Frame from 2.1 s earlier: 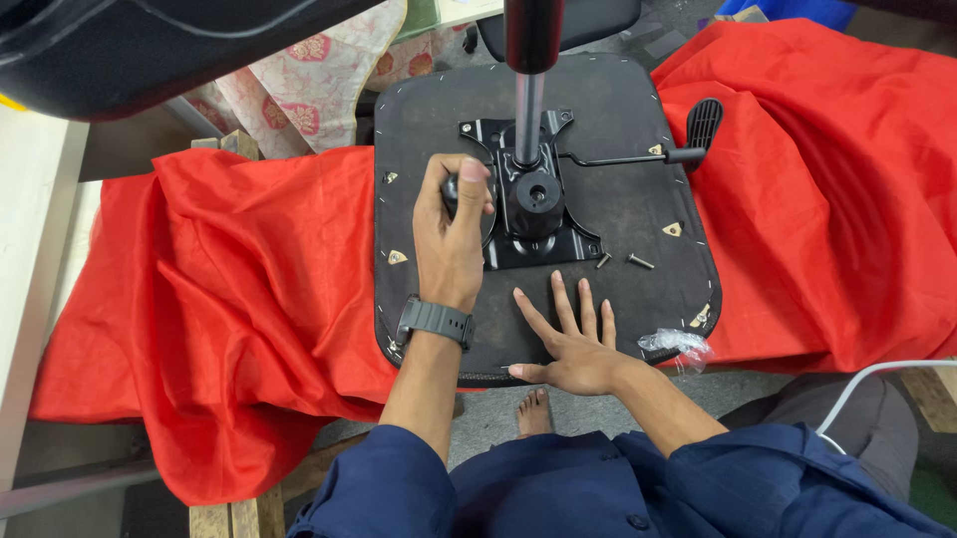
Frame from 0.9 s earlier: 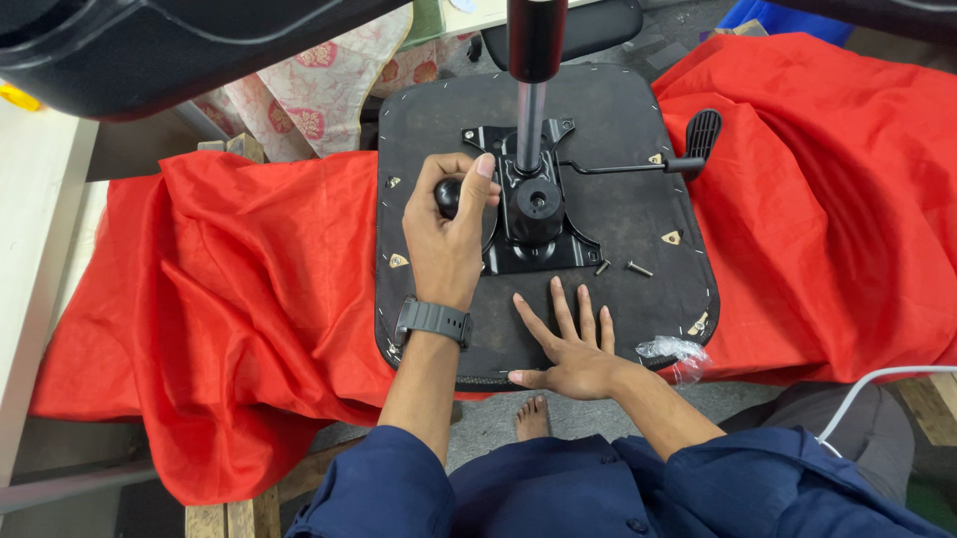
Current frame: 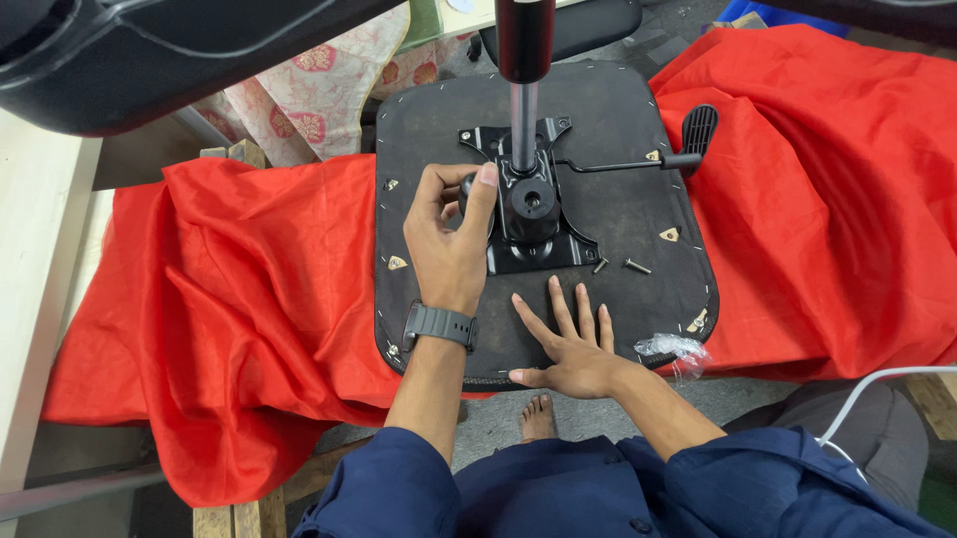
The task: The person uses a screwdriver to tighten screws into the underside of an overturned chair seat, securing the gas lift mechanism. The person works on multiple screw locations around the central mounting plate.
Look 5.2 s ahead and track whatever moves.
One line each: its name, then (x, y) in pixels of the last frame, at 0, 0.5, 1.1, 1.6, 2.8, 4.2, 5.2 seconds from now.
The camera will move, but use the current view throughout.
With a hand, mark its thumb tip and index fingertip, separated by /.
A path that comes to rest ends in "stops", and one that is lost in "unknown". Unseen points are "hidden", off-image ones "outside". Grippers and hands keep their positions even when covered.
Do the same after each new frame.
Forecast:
black-handled screwdriver: (468, 194) (453, 208) (460, 208) (459, 206) (463, 220) (463, 204) (455, 201)
left hand: (488, 171)/(485, 180) (475, 178)/(458, 180) (486, 172)/(490, 176) (489, 163)/(492, 191) (490, 194)/(467, 208) (488, 173)/(477, 188) (491, 159)/(493, 180)

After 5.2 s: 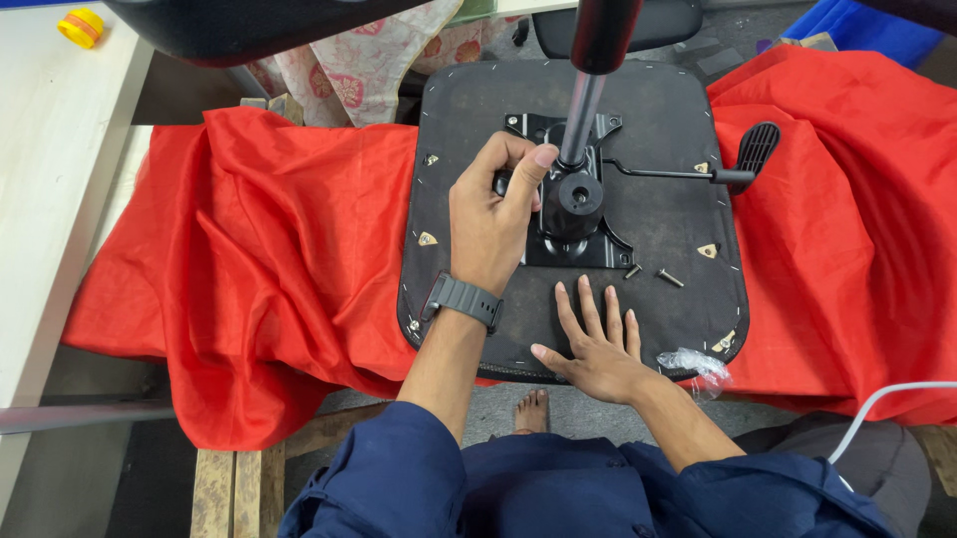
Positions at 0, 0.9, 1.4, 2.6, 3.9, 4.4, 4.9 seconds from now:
black-handled screwdriver: (504, 185) (531, 198) (512, 190) (502, 191) (504, 170) (528, 176) (491, 165)
left hand: (550, 147)/(545, 169) (563, 176)/(532, 187) (556, 161)/(558, 174) (536, 159)/(511, 175) (530, 137)/(543, 145) (558, 147)/(536, 160) (514, 139)/(522, 153)

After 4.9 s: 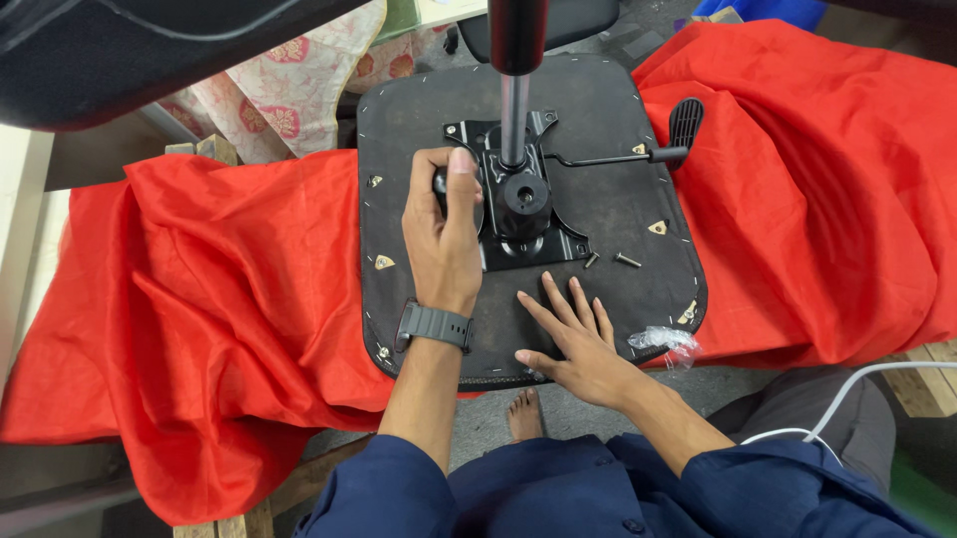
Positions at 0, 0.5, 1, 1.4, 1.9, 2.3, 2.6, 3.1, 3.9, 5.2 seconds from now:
black-handled screwdriver: (443, 187) (470, 199) (462, 204) (473, 204) (463, 187) (463, 211) (441, 211) (474, 207) (473, 210) (457, 208)
left hand: (461, 158)/(472, 170) (499, 171)/(465, 191) (488, 166)/(485, 165) (523, 171)/(506, 202) (485, 166)/(487, 171) (494, 179)/(457, 199) (474, 164)/(460, 179) (523, 174)/(507, 195) (507, 178)/(468, 195) (433, 164)/(463, 171)

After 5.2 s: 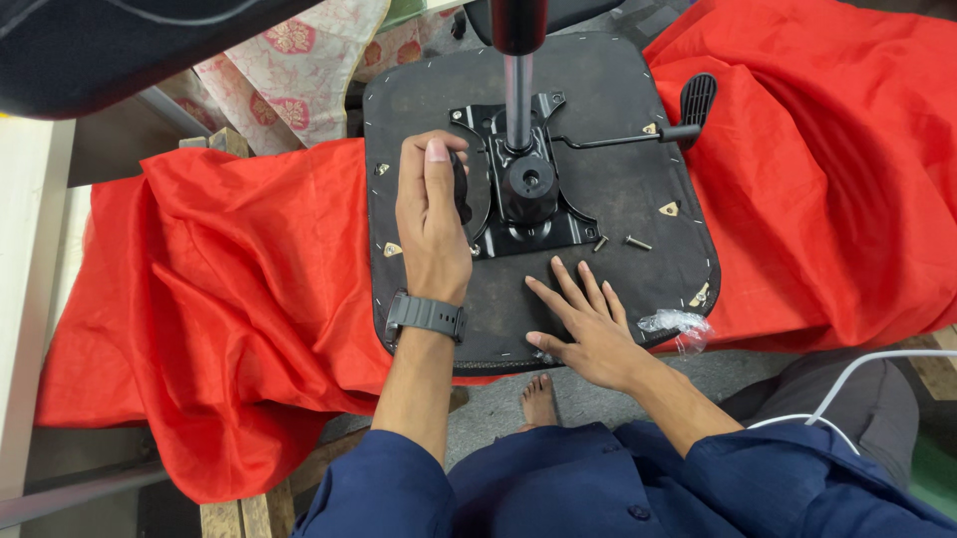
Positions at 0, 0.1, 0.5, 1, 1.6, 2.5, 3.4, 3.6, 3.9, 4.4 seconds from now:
black-handled screwdriver: (458, 190) (458, 191) (432, 191) (427, 190) (447, 188) (418, 203) (423, 240) (423, 250) (426, 252) (438, 250)
small silver screw: (474, 250) (474, 249) (474, 250) (475, 249) (474, 251) (470, 266) (524, 261) (519, 253) (527, 254) (539, 258)
left hand: (432, 146)/(463, 153) (438, 148)/(460, 152) (451, 151)/(415, 178) (458, 141)/(446, 167) (446, 148)/(448, 157) (451, 174)/(435, 186) (377, 208)/(381, 204) (365, 225)/(373, 229) (366, 230)/(378, 235) (382, 222)/(401, 227)

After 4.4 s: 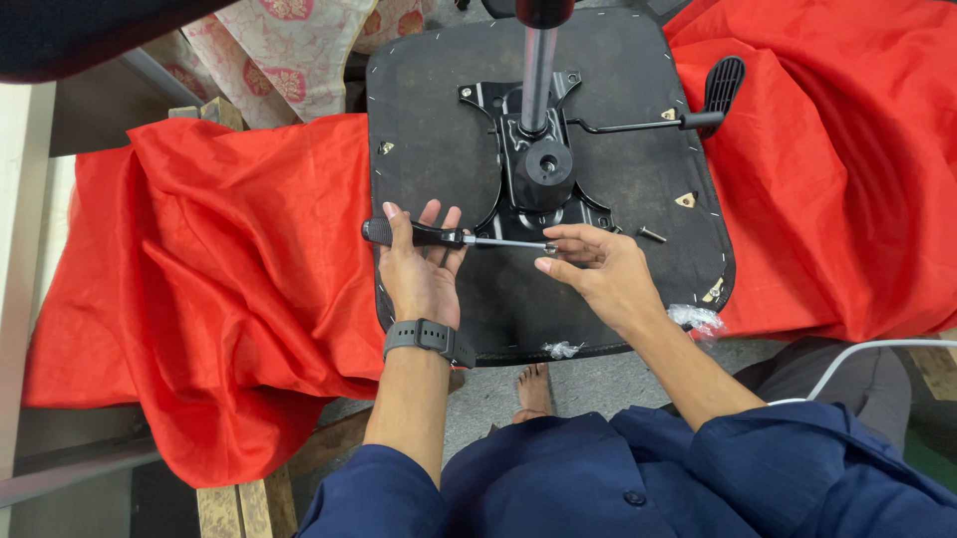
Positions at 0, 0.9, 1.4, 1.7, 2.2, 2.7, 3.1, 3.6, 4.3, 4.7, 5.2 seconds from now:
black-handled screwdriver: (446, 236) (445, 234) (470, 233) (490, 224) (538, 238) (586, 211) (647, 206) (767, 210) (862, 252) (853, 261) (836, 249)
left hand: (387, 206)/(405, 211) (388, 203)/(402, 210) (421, 192)/(437, 204) (468, 182)/(478, 186) (546, 200)/(541, 178) (566, 206)/(579, 199) (509, 233)/(517, 232) (526, 303)/(518, 303) (573, 293)/(542, 316) stops
right hand: (541, 265)/(546, 235) (568, 270)/(573, 255) (544, 270)/(550, 221) (544, 272)/(539, 254) (530, 276)/(521, 253) (563, 226)/(546, 226) (620, 202)/(607, 199) (733, 214)/(755, 198) (831, 250)/(886, 235) (828, 260)/(873, 248) (833, 220)/(852, 238)

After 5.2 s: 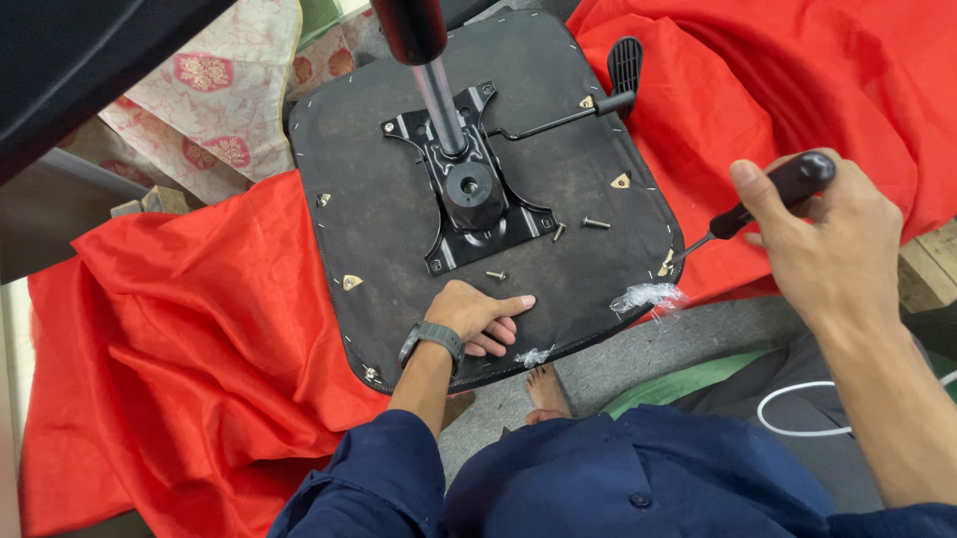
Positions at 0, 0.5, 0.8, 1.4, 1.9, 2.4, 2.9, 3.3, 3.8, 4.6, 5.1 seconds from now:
black-handled screwdriver: (755, 205) (732, 194) (724, 200) (716, 197) (702, 193) (708, 203) (685, 192) (700, 198) (693, 195) (734, 201) (754, 189)
right hand: (742, 178)/(771, 189) (715, 193)/(750, 141) (708, 180)/(739, 130) (734, 170)/(730, 124) (698, 176)/(725, 136) (688, 178)/(725, 155) (687, 176)/(698, 125) (685, 170)/(726, 149) (682, 187)/(708, 150) (733, 198)/(752, 147) (731, 199)/(747, 143)

